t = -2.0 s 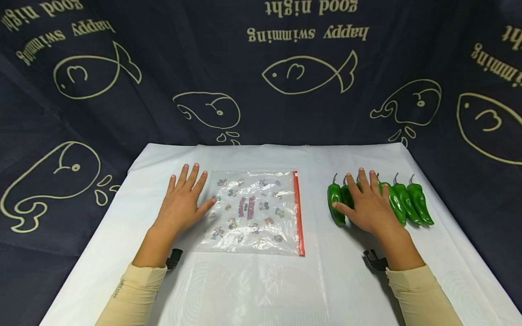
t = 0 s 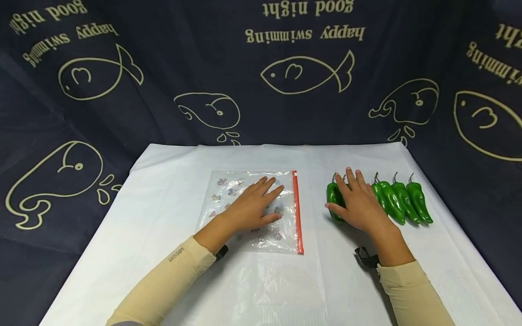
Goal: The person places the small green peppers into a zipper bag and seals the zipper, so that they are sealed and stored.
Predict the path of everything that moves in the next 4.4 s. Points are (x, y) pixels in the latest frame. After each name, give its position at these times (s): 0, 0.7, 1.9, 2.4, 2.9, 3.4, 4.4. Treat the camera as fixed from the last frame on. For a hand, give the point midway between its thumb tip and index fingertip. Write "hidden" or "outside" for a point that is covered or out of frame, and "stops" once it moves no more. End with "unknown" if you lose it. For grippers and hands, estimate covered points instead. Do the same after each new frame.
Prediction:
left hand: (283, 202) (307, 209) (297, 214) (295, 214) stops

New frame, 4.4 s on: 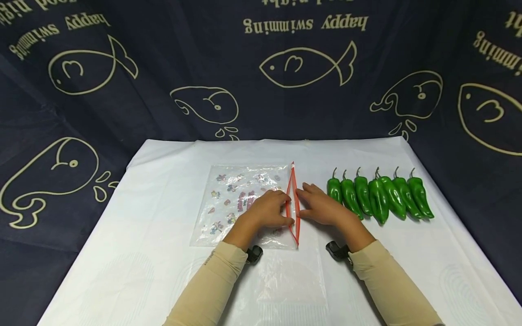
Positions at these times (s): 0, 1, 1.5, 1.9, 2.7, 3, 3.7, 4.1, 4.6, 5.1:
left hand: (292, 212) (292, 209) (283, 202) (274, 201) (270, 205) (269, 204) (264, 201) (272, 204) stops
right hand: (299, 202) (297, 203) (296, 204) (297, 204) (296, 204) (296, 204) (296, 204) (297, 202) (317, 187) (328, 187)

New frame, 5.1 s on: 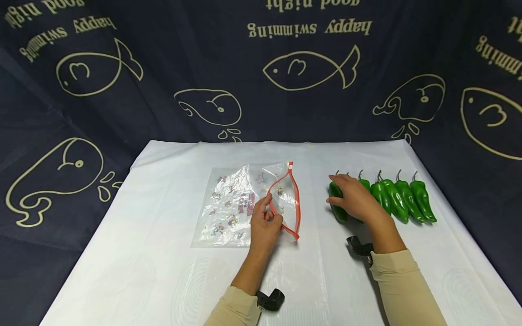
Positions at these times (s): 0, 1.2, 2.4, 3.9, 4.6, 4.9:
small green pepper: (337, 201) (332, 198) (324, 192) (295, 196) (292, 205) (289, 207)
right hand: (330, 189) (329, 194) (321, 184) (297, 187) (293, 196) (291, 198)

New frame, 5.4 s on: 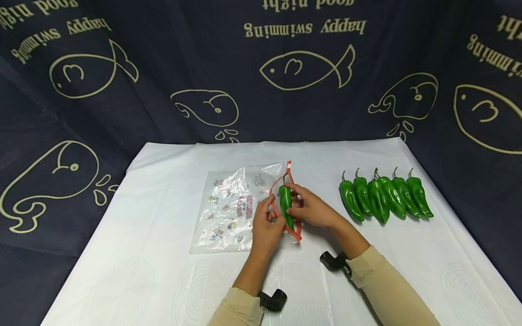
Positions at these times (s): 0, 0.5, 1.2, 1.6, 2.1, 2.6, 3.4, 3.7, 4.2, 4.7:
right hand: (287, 199) (286, 200) (289, 196) (291, 197) (290, 197) (288, 199) (314, 193) (332, 188) (346, 184) (346, 188)

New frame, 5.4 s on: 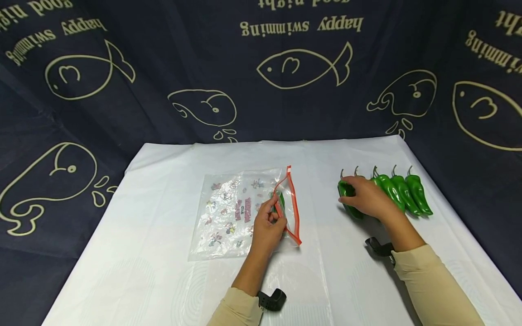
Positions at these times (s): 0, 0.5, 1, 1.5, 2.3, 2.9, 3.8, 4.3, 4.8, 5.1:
small green pepper: (348, 199) (345, 200) (342, 196) (340, 195) (336, 194) (330, 196) (320, 199) (312, 198) (300, 198) (295, 202)
right hand: (342, 190) (340, 191) (339, 191) (337, 190) (334, 187) (329, 187) (322, 187) (314, 186) (304, 186) (298, 190)

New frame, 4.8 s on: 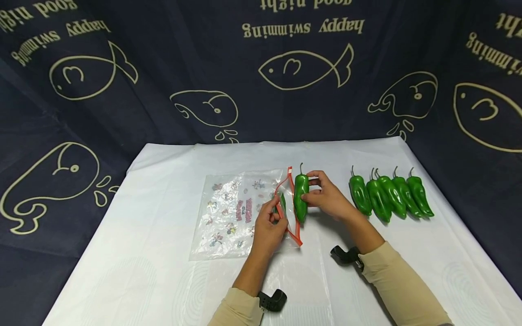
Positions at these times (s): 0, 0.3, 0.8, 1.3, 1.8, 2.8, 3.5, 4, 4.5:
small green pepper: (301, 198) (296, 202) (293, 208) (292, 209) (293, 210) (291, 211) (285, 209) stops
right hand: (305, 187) (299, 191) (294, 197) (294, 199) (295, 201) (293, 200) (293, 203) (293, 202) (303, 194)

